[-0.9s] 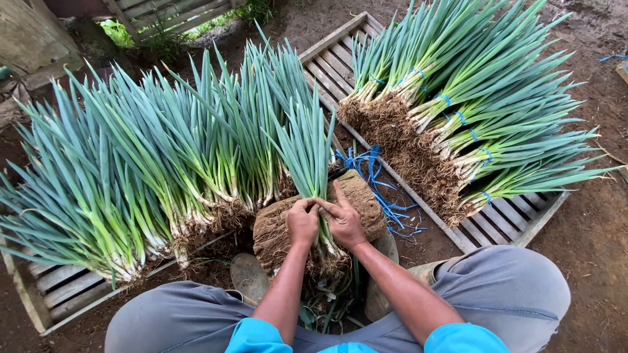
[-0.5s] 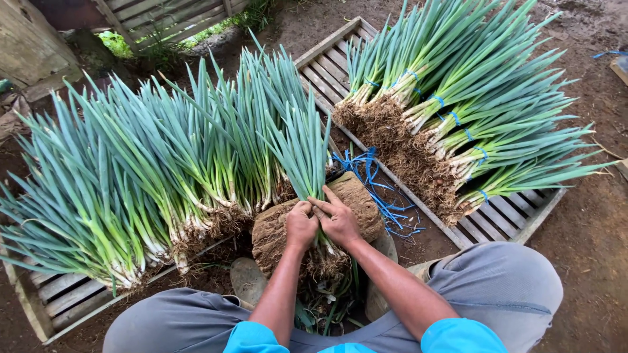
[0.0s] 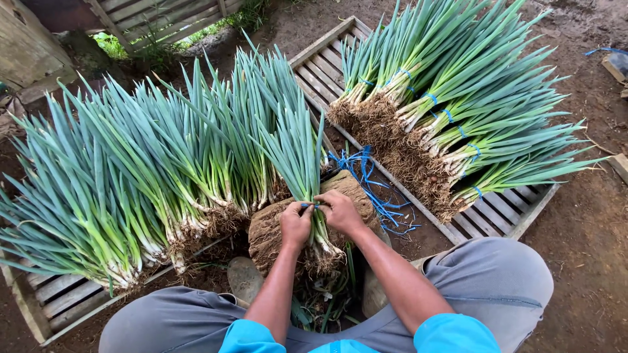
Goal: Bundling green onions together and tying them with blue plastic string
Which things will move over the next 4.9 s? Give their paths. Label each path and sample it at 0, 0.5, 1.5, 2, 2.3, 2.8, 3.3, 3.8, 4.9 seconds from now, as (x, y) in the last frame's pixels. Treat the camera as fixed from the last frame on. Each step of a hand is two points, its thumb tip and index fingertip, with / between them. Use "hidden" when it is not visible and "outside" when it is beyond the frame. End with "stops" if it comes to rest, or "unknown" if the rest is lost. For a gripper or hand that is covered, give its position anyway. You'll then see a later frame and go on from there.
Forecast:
left hand: (312, 209)/(313, 205) (313, 208)/(313, 206) (313, 215)/(312, 213) (320, 209)/(317, 216) (315, 209)/(316, 214) (307, 209)/(303, 208) (307, 208)/(303, 208) (304, 208)/(301, 209) (301, 212)/(303, 214)

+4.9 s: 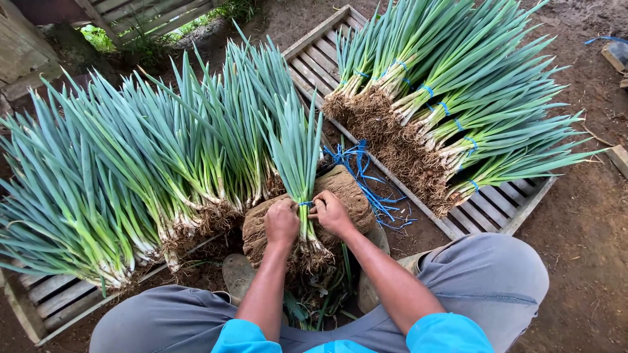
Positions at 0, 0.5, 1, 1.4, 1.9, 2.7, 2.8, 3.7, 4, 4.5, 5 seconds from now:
right hand: (318, 200)/(313, 202) (301, 214)/(300, 214) (303, 202)/(303, 201) (302, 200)/(301, 200) (301, 207)/(300, 205) (300, 209)/(300, 210) (299, 209)/(299, 209) (299, 206)/(299, 202) (299, 208)/(298, 206) stops

